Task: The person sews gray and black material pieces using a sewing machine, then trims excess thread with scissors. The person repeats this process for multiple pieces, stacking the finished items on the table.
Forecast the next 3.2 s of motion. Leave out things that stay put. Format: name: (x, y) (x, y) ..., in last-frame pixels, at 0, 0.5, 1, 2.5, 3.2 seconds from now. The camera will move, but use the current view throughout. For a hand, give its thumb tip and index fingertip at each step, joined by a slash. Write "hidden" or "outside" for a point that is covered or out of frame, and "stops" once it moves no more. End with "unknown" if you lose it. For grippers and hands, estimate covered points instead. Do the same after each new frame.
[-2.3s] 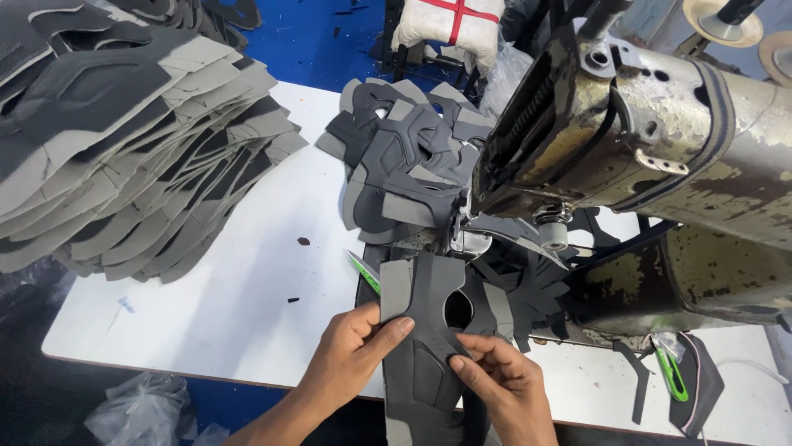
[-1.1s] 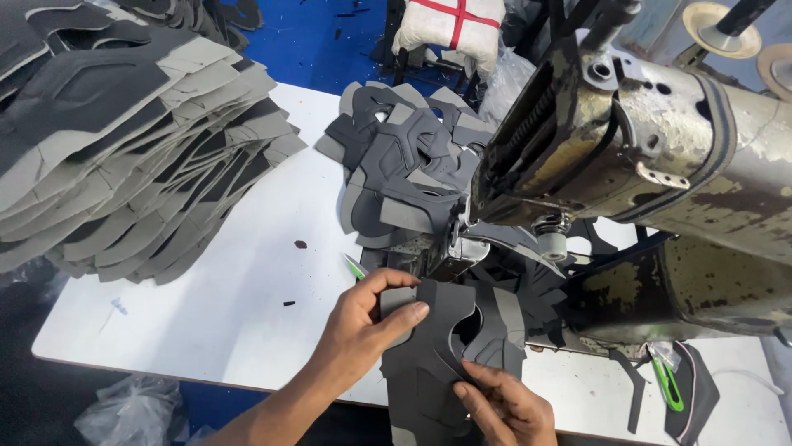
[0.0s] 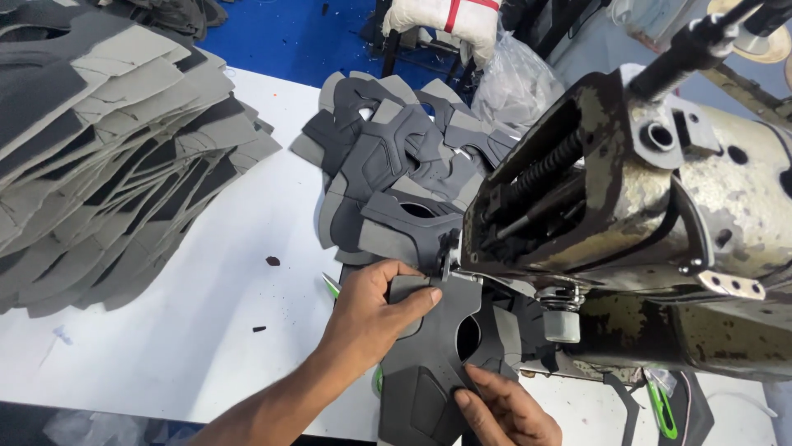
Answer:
gray and black shoe upper: (436, 378) (437, 368) (436, 363) (384, 336) (380, 345)
black Y-shaped overlay piece: (438, 332) (439, 323) (440, 313) (430, 304) (418, 307)
left hand: (436, 295)/(428, 294) (437, 293)/(422, 279) (419, 322)/(416, 312) (421, 276)/(406, 247) (429, 299)/(407, 260)
right hand: (466, 396)/(472, 374) (470, 381)/(475, 358) (474, 372)/(476, 345) (441, 320)/(450, 309) (446, 321)/(447, 308)

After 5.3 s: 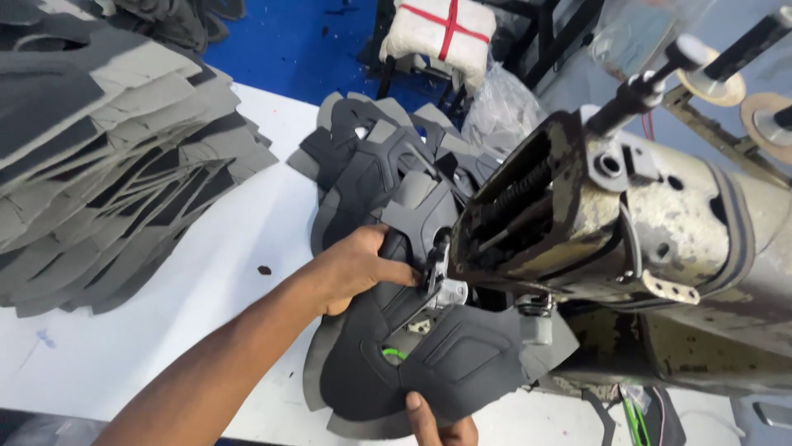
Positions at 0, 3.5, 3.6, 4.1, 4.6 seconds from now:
gray and black shoe upper: (415, 325) (456, 327) (456, 327) (456, 327) (439, 315)
black Y-shaped overlay piece: (406, 254) (418, 262) (418, 262) (418, 262) (430, 304)
green-handled scissors: (394, 354) (409, 330) (405, 321) (351, 343) (391, 385)
gray and black shoe upper: (377, 198) (374, 136) (372, 141) (392, 102) (397, 174)
left hand: (414, 282)/(419, 254) (361, 187)/(347, 168) (360, 191)/(353, 173) (407, 159)/(384, 187) (426, 326)/(405, 319)
right hand: (415, 419)/(424, 397) (487, 390)/(409, 429) (486, 382)/(407, 419) (344, 397)/(351, 404) (501, 379)/(502, 371)

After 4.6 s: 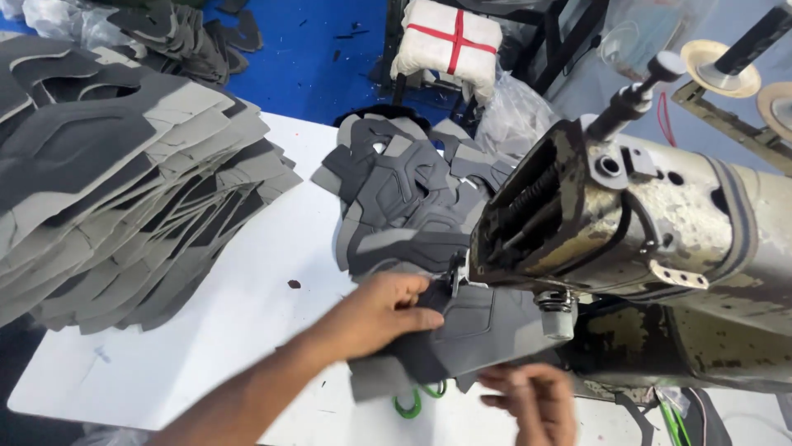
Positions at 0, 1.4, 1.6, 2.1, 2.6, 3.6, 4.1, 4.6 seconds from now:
gray and black shoe upper: (445, 310) (440, 285) (441, 274) (447, 262) (431, 260) (449, 257) (435, 239) (426, 241)
black Y-shaped overlay piece: (433, 297) (454, 297) (456, 297) (461, 284) (456, 284) (457, 274) (449, 245) (434, 239)
left hand: (438, 324)/(417, 319) (440, 310)/(431, 266) (441, 301)/(429, 262) (426, 268)/(449, 268) (443, 296)/(433, 293) (446, 295)/(440, 309) (442, 280)/(441, 296) (437, 279)/(439, 289)
right hand: (519, 378)/(520, 369) (488, 296)/(489, 284) (492, 291)/(489, 281) (494, 302)/(495, 289) (490, 313)/(496, 291) (492, 319)/(504, 295) (497, 300)/(498, 286) (540, 338)/(535, 341)

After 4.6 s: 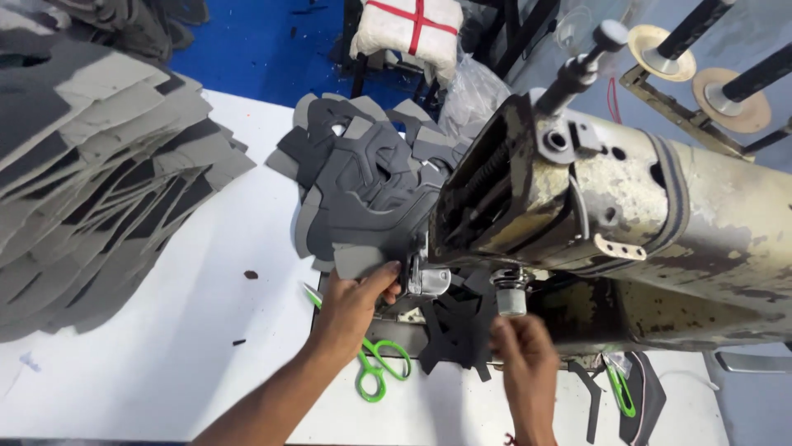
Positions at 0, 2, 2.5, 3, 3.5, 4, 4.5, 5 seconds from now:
gray and black shoe upper: (384, 229) (405, 233) stops
black Y-shaped overlay piece: (390, 227) (408, 226) stops
gray and black shoe upper: hidden (437, 393) (422, 396) (420, 396) (419, 400) (418, 398) (416, 428) (420, 398)
black Y-shaped overlay piece: hidden (529, 432) (478, 384) (494, 395) (458, 376) (464, 405) (422, 372) (437, 368)
left hand: (396, 268)/(398, 278) (421, 406)/(424, 375) (408, 387)/(408, 351) (404, 380)/(405, 336) (403, 386)/(401, 326) (399, 382)/(403, 330) (405, 389)/(412, 348) (399, 364)/(401, 345)
right hand: (499, 323)/(495, 326) outside/(535, 417) (501, 416)/(505, 393) (521, 419)/(524, 400) (468, 407)/(477, 383) (488, 401)/(496, 372) (431, 405)/(418, 374) (429, 409)/(457, 392)

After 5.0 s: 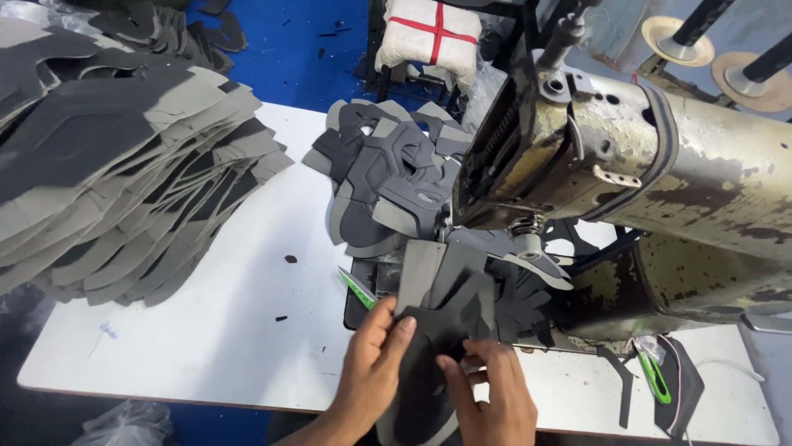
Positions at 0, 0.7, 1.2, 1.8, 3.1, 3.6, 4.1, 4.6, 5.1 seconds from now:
gray and black shoe upper: (431, 353) (434, 361) (430, 369) (421, 369) stops
black Y-shaped overlay piece: (445, 326) (453, 327) (430, 327) (410, 320) (408, 315) (409, 317) (409, 314) (414, 317) (416, 312)
left hand: (411, 323)/(413, 310) (428, 347)/(428, 334) (405, 341)/(409, 328) (405, 337)/(399, 342) (410, 339)/(394, 343) (413, 343)/(401, 345) (415, 342)/(408, 339) (412, 341)/(403, 344) (406, 327)/(406, 328)
right hand: (439, 361)/(464, 346) (445, 362)/(456, 343) (449, 367)/(454, 336) (460, 364)/(443, 352) (442, 367)/(443, 350) (444, 367)/(443, 353) (453, 360)/(445, 347) (440, 360)/(435, 344) (440, 361)/(435, 343)

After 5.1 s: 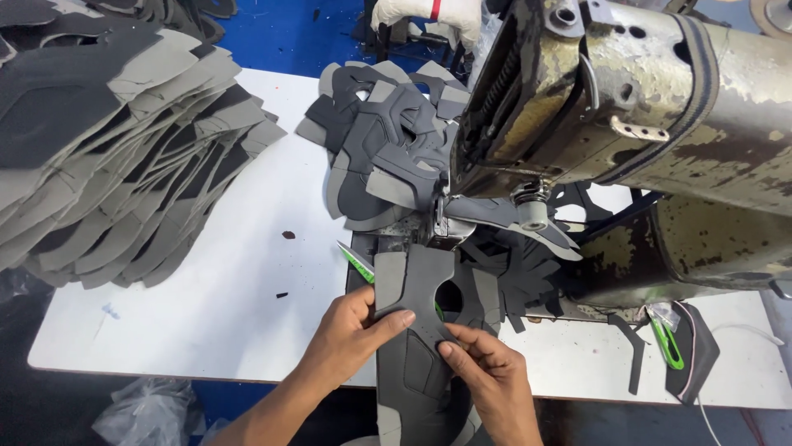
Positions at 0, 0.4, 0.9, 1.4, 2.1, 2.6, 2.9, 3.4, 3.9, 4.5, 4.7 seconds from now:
gray and black shoe upper: (424, 351) (427, 350) (436, 353) (445, 357) (446, 361) (442, 332) (436, 308) (436, 302) (434, 295) (432, 280) (426, 272)
black Y-shaped overlay piece: (420, 297) (421, 299) (434, 303) (431, 329) (435, 334) (439, 301) (438, 272) (438, 266) (439, 259) (438, 243) (434, 235)
left hand: (408, 315)/(409, 314) (413, 322)/(411, 315) (424, 331)/(420, 319) (421, 319)/(416, 263) (423, 305)/(418, 289) (429, 265)/(426, 259) (430, 234)/(424, 229) (429, 229)/(424, 228) (432, 233)/(421, 214) (419, 245)/(394, 218) (419, 230)/(395, 202)
right hand: (446, 347)/(441, 328) (469, 335)/(448, 329) (455, 351)/(450, 330) (459, 378)/(459, 354) (464, 379)/(465, 358) (462, 349)/(461, 331) (463, 326)/(462, 309) (460, 317)/(459, 299) (462, 304)/(461, 290) (459, 272)/(464, 260) (453, 262)/(459, 252)

